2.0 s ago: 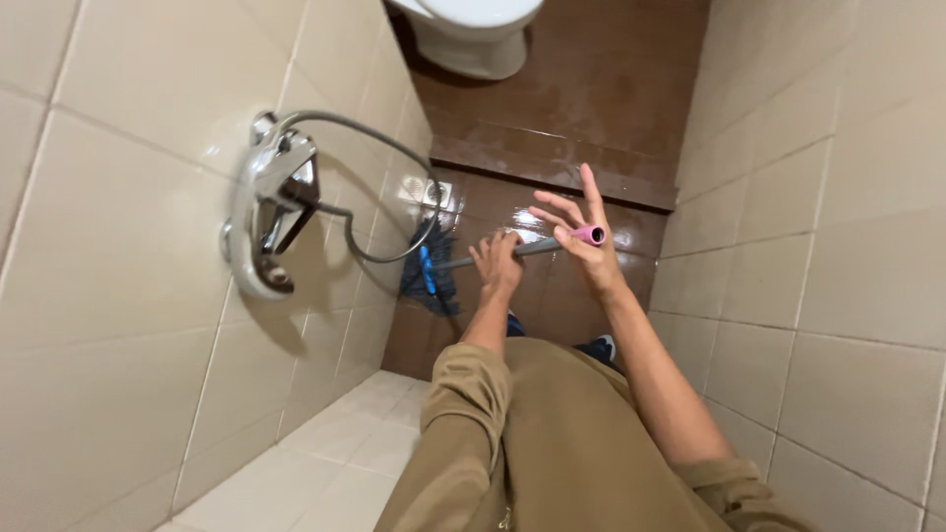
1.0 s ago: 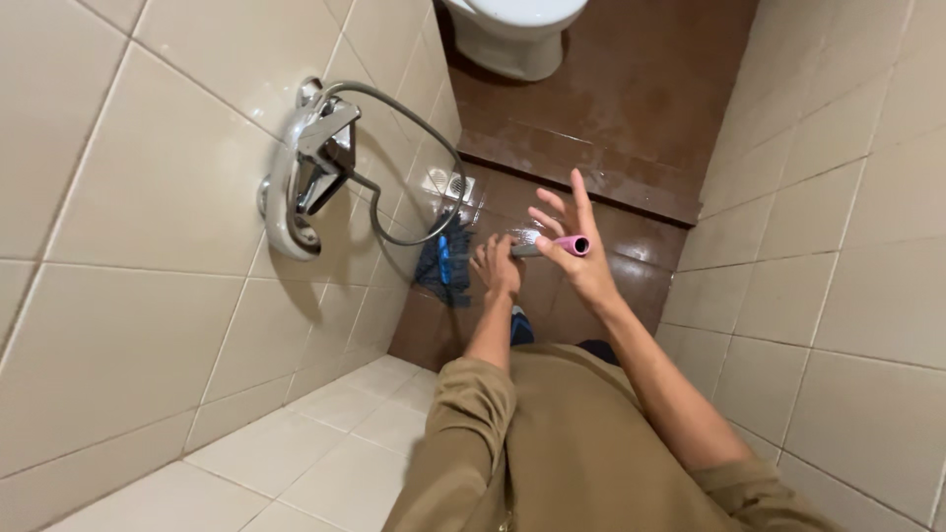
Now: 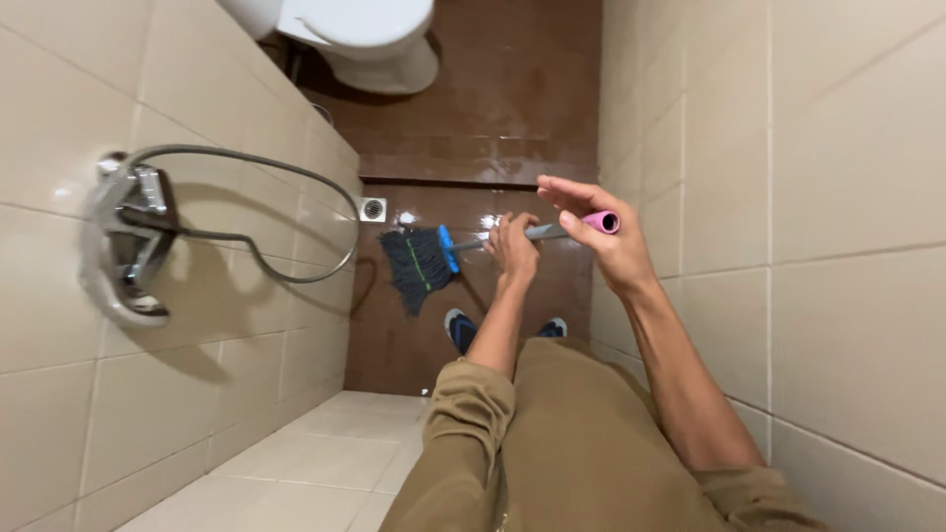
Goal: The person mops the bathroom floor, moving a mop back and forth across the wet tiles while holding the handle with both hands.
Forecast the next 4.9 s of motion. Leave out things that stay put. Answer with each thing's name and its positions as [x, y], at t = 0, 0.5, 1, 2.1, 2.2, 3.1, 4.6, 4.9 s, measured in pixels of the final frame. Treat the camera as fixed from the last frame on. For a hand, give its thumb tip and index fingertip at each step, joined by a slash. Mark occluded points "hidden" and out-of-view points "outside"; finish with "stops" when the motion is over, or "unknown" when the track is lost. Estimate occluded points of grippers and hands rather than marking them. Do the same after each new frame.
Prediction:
string mop with grey and pink handle: [473, 244] [600, 237] [639, 241] [563, 255] [546, 254] [409, 260] [496, 188] [561, 165]
left hand: [534, 232]/[535, 219] [647, 255]/[654, 238] [660, 279]/[648, 256] [609, 284]/[623, 270] [595, 282]/[609, 267] [465, 277]/[471, 251] [568, 193]/[572, 181] [630, 190]/[635, 171]
right hand: [562, 218]/[551, 183] [702, 245]/[707, 200] [684, 275]/[683, 243] [684, 291]/[680, 247] [668, 287]/[664, 245] [487, 252]/[482, 213] [611, 132]/[630, 99] [684, 109]/[696, 79]

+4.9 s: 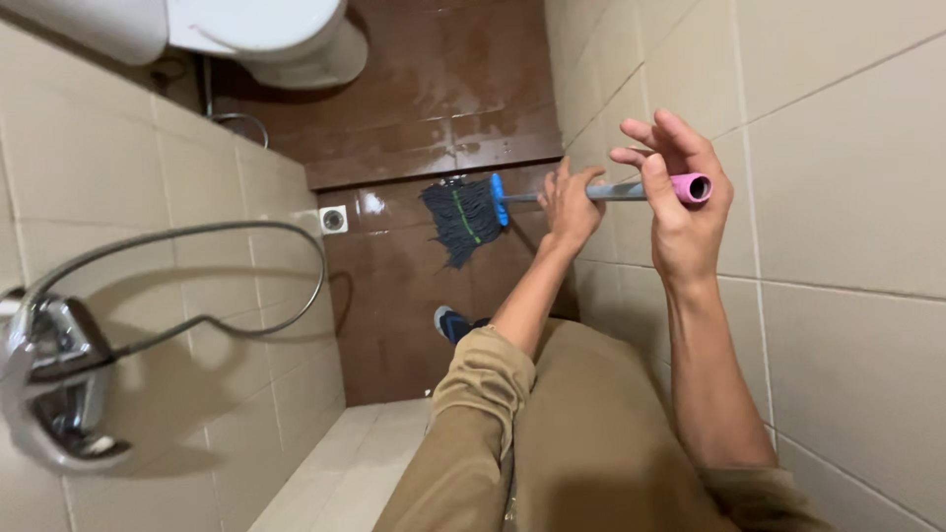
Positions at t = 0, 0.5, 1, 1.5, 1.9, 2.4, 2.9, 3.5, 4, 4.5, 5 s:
string mop with grey and pink handle: [523, 198] [594, 187] [580, 178] [496, 208] [415, 213] [319, 220] [297, 228] [406, 200] [545, 200] [603, 194] [575, 204]
left hand: [601, 193]/[602, 171] [644, 204]/[650, 178] [629, 207]/[629, 182] [555, 233]/[573, 188] [482, 237]/[490, 184] [393, 235]/[375, 190] [372, 239]/[363, 204] [474, 193]/[474, 170] [599, 207]/[607, 183] [630, 235]/[623, 210] [618, 238]/[641, 208]
right hand: [651, 155]/[659, 114] [686, 165]/[696, 133] [639, 191]/[663, 127] [595, 194]/[675, 123] [502, 195]/[550, 128] [384, 205]/[407, 144] [356, 205]/[367, 142] [492, 175]/[493, 104] [654, 199]/[685, 117] [653, 231]/[659, 179] [667, 245]/[679, 193]

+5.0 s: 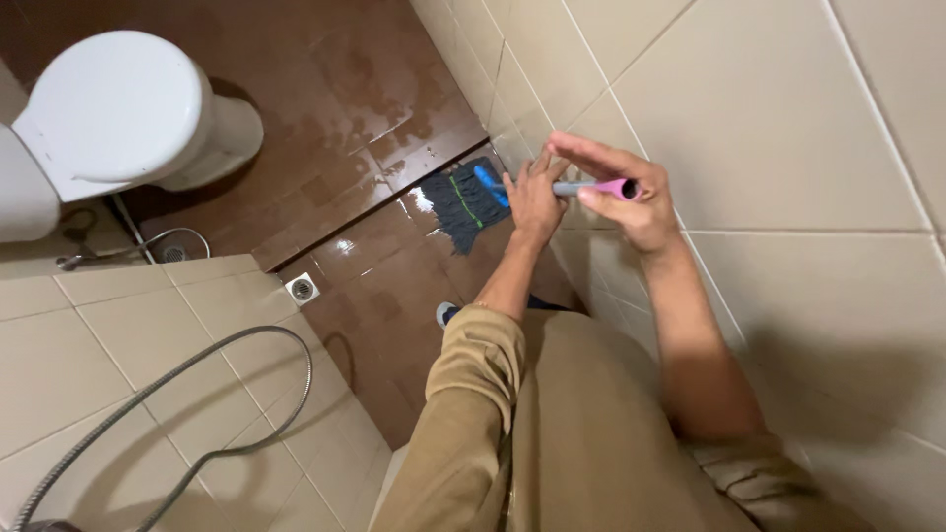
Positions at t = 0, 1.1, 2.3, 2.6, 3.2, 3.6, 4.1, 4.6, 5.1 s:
string mop with grey and pink handle: [498, 188] [374, 317] [344, 382] [367, 367] [474, 294] [554, 266] [578, 235] [545, 259] [492, 305]
left hand: [560, 196]/[568, 159] [448, 279]/[448, 255] [407, 323]/[390, 310] [428, 307]/[413, 284] [525, 227]/[516, 223] [599, 215]/[589, 199] [622, 223]/[613, 212] [604, 234]/[592, 217] [554, 273]/[556, 250]
right hand: [587, 198]/[574, 147] [438, 274]/[421, 212] [367, 342]/[347, 300] [416, 300]/[400, 259] [560, 261]/[547, 197] [647, 248]/[644, 175] [649, 260]/[632, 194] [620, 286]/[634, 185] [576, 345]/[590, 233]

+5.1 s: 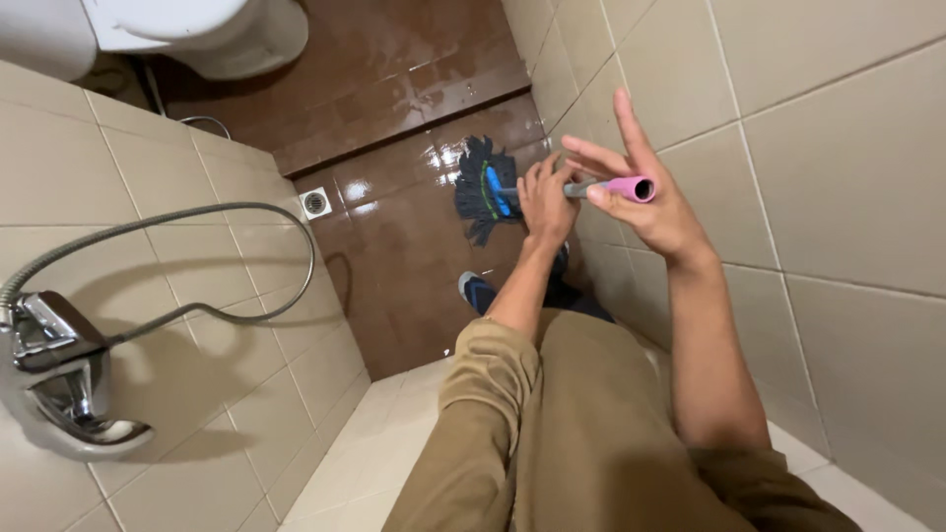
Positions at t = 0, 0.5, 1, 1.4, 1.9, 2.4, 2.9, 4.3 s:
string mop with grey and pink handle: [508, 192] [436, 236] [355, 292] [357, 298] [416, 250] [509, 195] [606, 139] [484, 193]
left hand: [569, 194]/[575, 171] [502, 222]/[508, 211] [420, 263]/[423, 250] [412, 267]/[413, 255] [468, 206]/[463, 205] [560, 158]/[554, 154] [650, 140]/[636, 118] [546, 205]/[551, 178]
right hand: [591, 195]/[624, 94] [516, 237]/[522, 139] [418, 279]/[402, 202] [417, 273]/[403, 216] [500, 182]/[480, 147] [625, 126]/[622, 60] [706, 120]/[709, 55] [595, 161]/[603, 108]

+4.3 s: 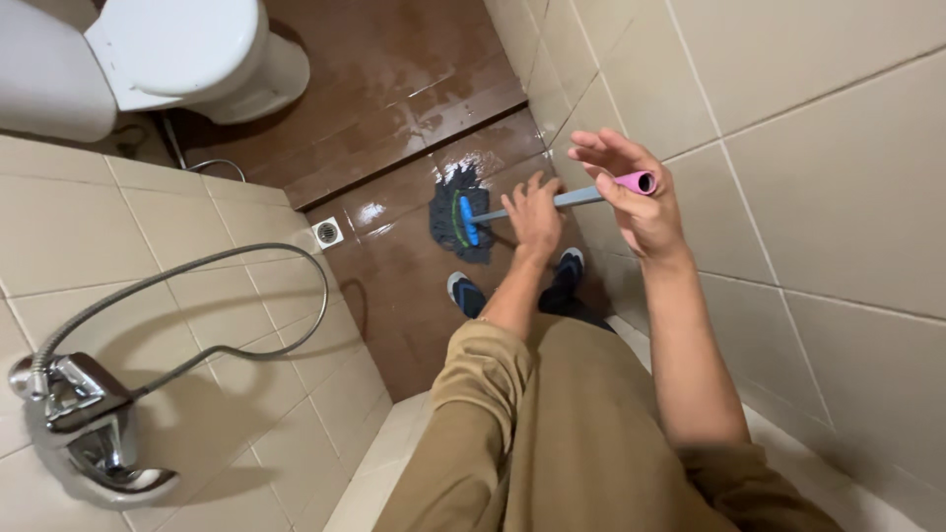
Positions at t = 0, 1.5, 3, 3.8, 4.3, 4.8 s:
string mop with grey and pink handle: [497, 214] [351, 269] [591, 139] [476, 82] [428, 31] [443, 38]
left hand: [559, 217]/[562, 190] [415, 253]/[408, 243] [621, 180]/[618, 160] [513, 122]/[524, 113] [460, 92]/[477, 73] [486, 92]/[490, 78]
right hand: [600, 183]/[605, 133] [407, 265]/[390, 222] [674, 151]/[675, 115] [540, 113]/[561, 80] [473, 104]/[481, 80] [503, 99]/[539, 68]

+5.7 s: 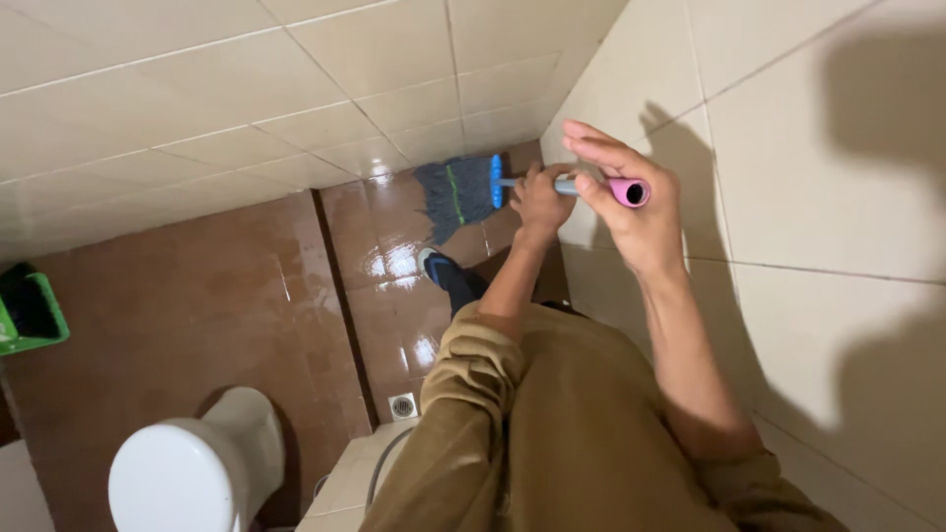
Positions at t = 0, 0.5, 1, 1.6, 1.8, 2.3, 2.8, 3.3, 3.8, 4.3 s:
string mop with grey and pink handle: [508, 182] [527, 176] [502, 215] [436, 246] [412, 257] [475, 203] [591, 163] [570, 194] [568, 306] [596, 442]
left hand: [580, 184]/[572, 167] [579, 201]/[562, 175] [565, 217]/[574, 199] [527, 231]/[533, 223] [508, 245]/[510, 232] [547, 185]/[550, 164] [671, 132]/[673, 116] [645, 134]/[624, 126] [628, 218]/[602, 200] [612, 337]/[604, 341]
right hand: [578, 181]/[574, 144] [558, 209]/[548, 164] [610, 226]/[651, 127] [580, 316]/[625, 204] [543, 345]/[563, 238] [625, 249]/[599, 166] [795, 78]/[743, 21] [716, 56]/[659, 29] [646, 153]/[590, 143] [648, 383]/[557, 328]

